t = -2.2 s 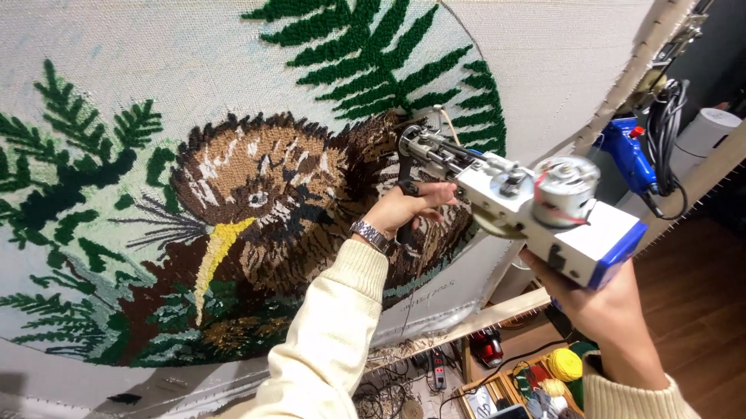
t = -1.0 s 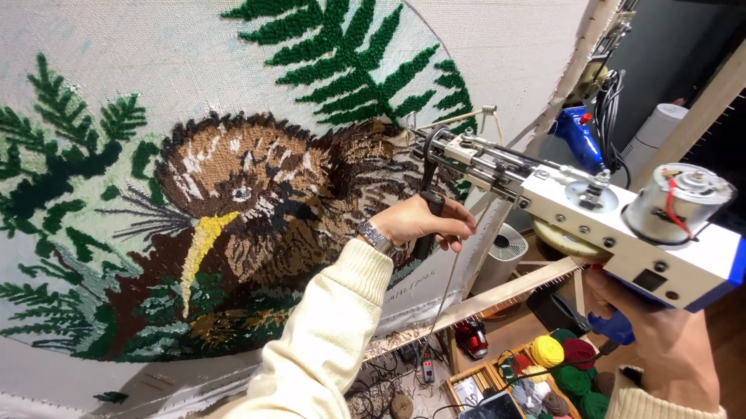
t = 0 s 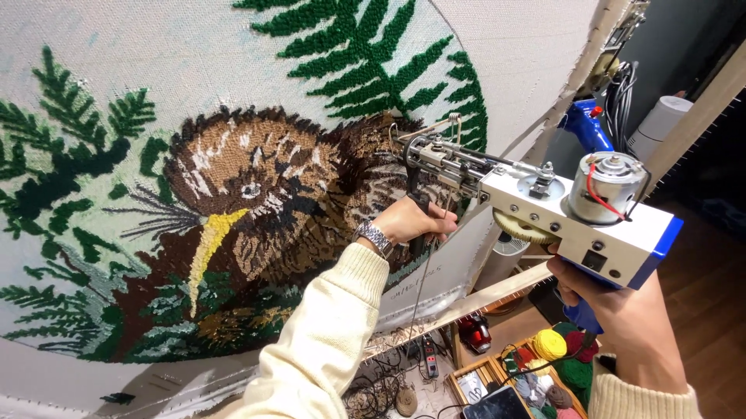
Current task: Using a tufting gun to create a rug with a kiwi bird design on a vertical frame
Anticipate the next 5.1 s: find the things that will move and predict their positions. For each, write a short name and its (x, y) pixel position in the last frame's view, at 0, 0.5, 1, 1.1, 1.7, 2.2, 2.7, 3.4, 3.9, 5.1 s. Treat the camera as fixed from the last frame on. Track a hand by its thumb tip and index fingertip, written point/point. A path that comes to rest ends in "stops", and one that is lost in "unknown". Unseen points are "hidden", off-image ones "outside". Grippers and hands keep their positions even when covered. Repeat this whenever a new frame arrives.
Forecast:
white and blue tufting gun: (539, 207) (522, 201) (490, 192) (486, 190) (481, 191) (495, 186) (574, 200) (526, 199) (490, 189) (557, 214)
left hand: (456, 226)/(448, 234) (460, 218)/(458, 213) (449, 192)/(446, 190) (446, 190)/(444, 186) (435, 179)/(438, 179) (440, 175)/(445, 176) (472, 196)/(476, 207) (461, 198)/(463, 203) (440, 178)/(438, 184) (460, 198)/(468, 205)
right hand: (550, 265)/(562, 234) (530, 257)/(546, 243) (495, 242)/(520, 194) (492, 245)/(515, 200) (489, 245)/(510, 201) (502, 238)/(521, 194) (581, 254)/(588, 242) (537, 252)/(554, 223) (501, 242)/(516, 203) (555, 271)/(563, 245)

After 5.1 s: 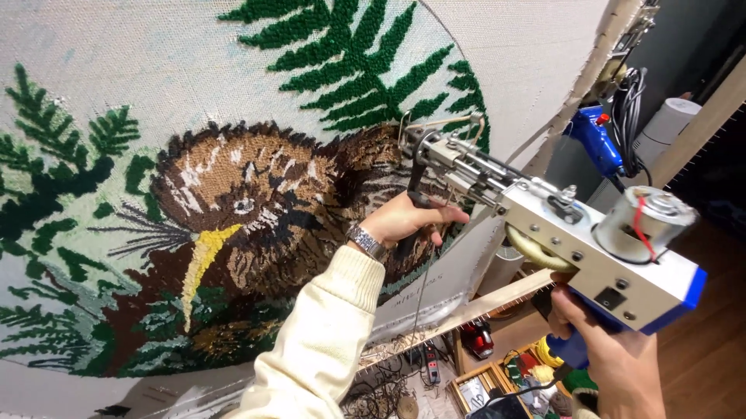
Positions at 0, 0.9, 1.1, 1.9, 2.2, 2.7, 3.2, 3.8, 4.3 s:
white and blue tufting gun: (559, 230) (517, 217) (491, 210) (496, 208) (530, 224) (537, 235) (512, 216) (489, 214) (490, 216)
left hand: (457, 212)/(466, 218) (450, 210)/(450, 213) (437, 192)/(438, 202) (435, 186)/(439, 195) (448, 213)/(453, 216) (457, 232)/(461, 228) (448, 207)/(450, 204) (438, 192)/(435, 198) (437, 190)/(439, 201)
right hand: (558, 292)/(566, 264) (519, 283)/(546, 259) (491, 274)/(516, 230) (501, 276)/(500, 257) (535, 286)/(550, 263) (544, 302)/(559, 273) (516, 280)/(540, 251) (490, 270)/(511, 237) (499, 284)/(499, 255)

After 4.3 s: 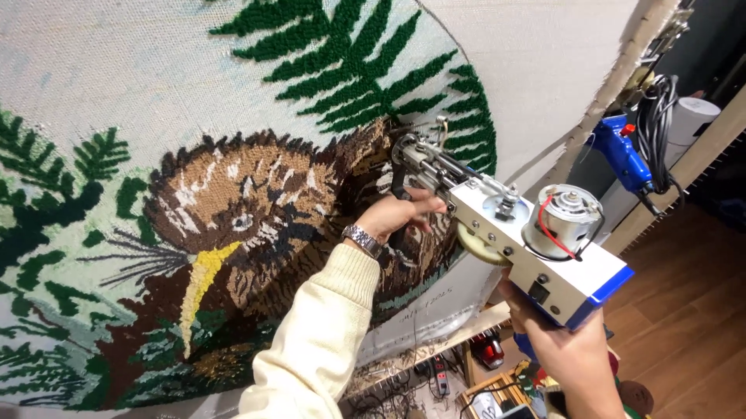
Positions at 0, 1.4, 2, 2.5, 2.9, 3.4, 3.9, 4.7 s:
white and blue tufting gun: (501, 228) (508, 229) (507, 226) (539, 229) (606, 258) (594, 264) (608, 248) (595, 255)
left hand: (443, 201)/(446, 212) (454, 220)/(453, 214) (444, 205)/(450, 202) (452, 210)/(462, 213) (475, 238)/(483, 219) (389, 161)/(381, 148) (376, 168)/(376, 164) (376, 181)/(375, 175)
right hand: (514, 303)/(513, 271) (518, 294)/(532, 280) (514, 282)/(528, 243) (552, 292)/(560, 269) (603, 313)/(605, 289) (601, 325)/(599, 310) (629, 302)/(625, 282) (627, 309)/(618, 284)

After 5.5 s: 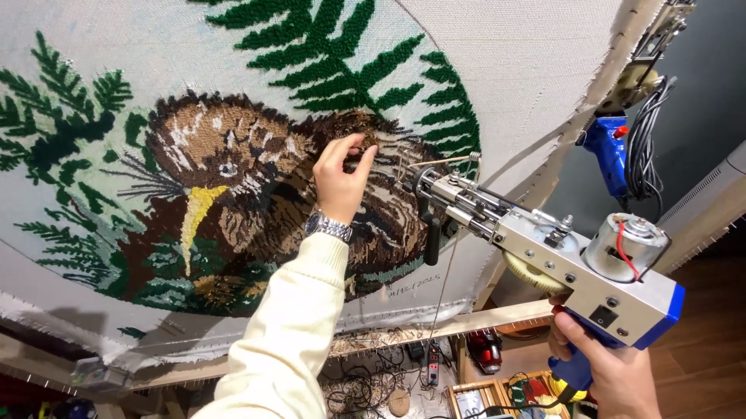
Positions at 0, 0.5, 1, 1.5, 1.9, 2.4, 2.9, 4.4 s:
white and blue tufting gun: (548, 256) (553, 248) (539, 240) (545, 237) (534, 223) (508, 205) (479, 203) (543, 219)
left hand: (373, 150)/(363, 136) (422, 188)/(401, 147) (450, 233)/(454, 211) (460, 232)/(457, 236) (459, 218)/(457, 201) (454, 202)/(450, 196) (446, 196)/(442, 185) (455, 205)/(449, 206)
right hand: (562, 313)/(569, 286) (564, 308)/(571, 289) (554, 302)/(557, 286) (558, 297)/(568, 270) (541, 281)/(553, 258) (507, 263)/(527, 243) (481, 267)/(510, 218) (541, 269)/(550, 256)

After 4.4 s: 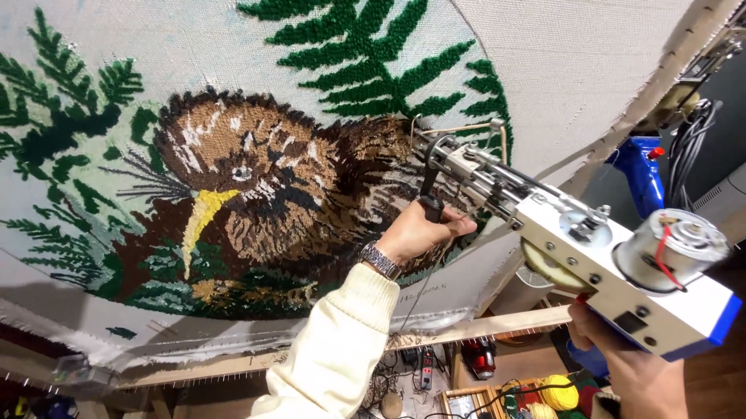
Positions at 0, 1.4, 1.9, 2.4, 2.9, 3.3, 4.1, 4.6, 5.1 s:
white and blue tufting gun: (574, 247) (495, 218) (493, 214) (536, 224) (577, 252) (539, 237) (499, 216) (491, 213) (530, 211)
left hand: (478, 225)/(468, 224) (458, 206)/(455, 191) (451, 198)/(449, 186) (458, 204)/(463, 204) (484, 239)/(484, 230) (479, 232)/(475, 220) (453, 199)/(454, 189) (447, 195)/(446, 183) (461, 205)/(462, 197)
right hand: (571, 301)/(580, 286) (502, 288)/(530, 254) (501, 280)/(528, 245) (546, 287)/(566, 258) (588, 319)/(597, 301) (555, 309)/(575, 276) (511, 284)/(540, 247) (516, 290)/(549, 237) (541, 273)/(561, 247)

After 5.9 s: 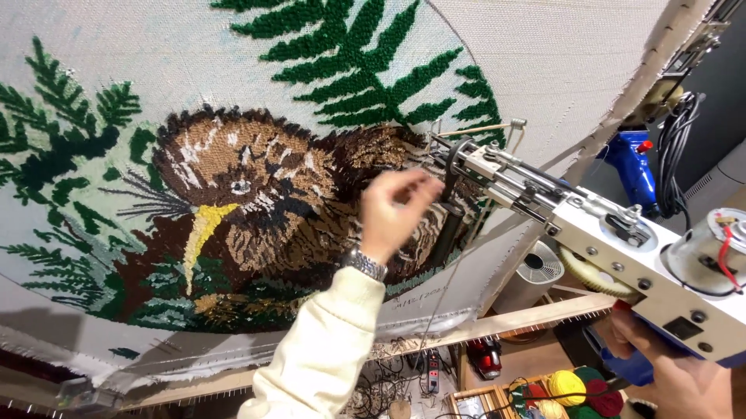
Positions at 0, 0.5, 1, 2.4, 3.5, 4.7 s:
white and blue tufting gun: (612, 247) (621, 258) (599, 261) (496, 222) (512, 227) (526, 230)
left hand: (438, 187)/(434, 180) (395, 149)/(397, 144) (408, 183)/(403, 185) (451, 211)/(455, 202) (456, 207)/(455, 202) (468, 226)/(469, 220)
right hand: (617, 308)/(626, 292) (625, 325)/(646, 307) (607, 329)/(628, 310) (502, 298)/(533, 250) (515, 298)/(541, 248) (532, 307)/(554, 286)

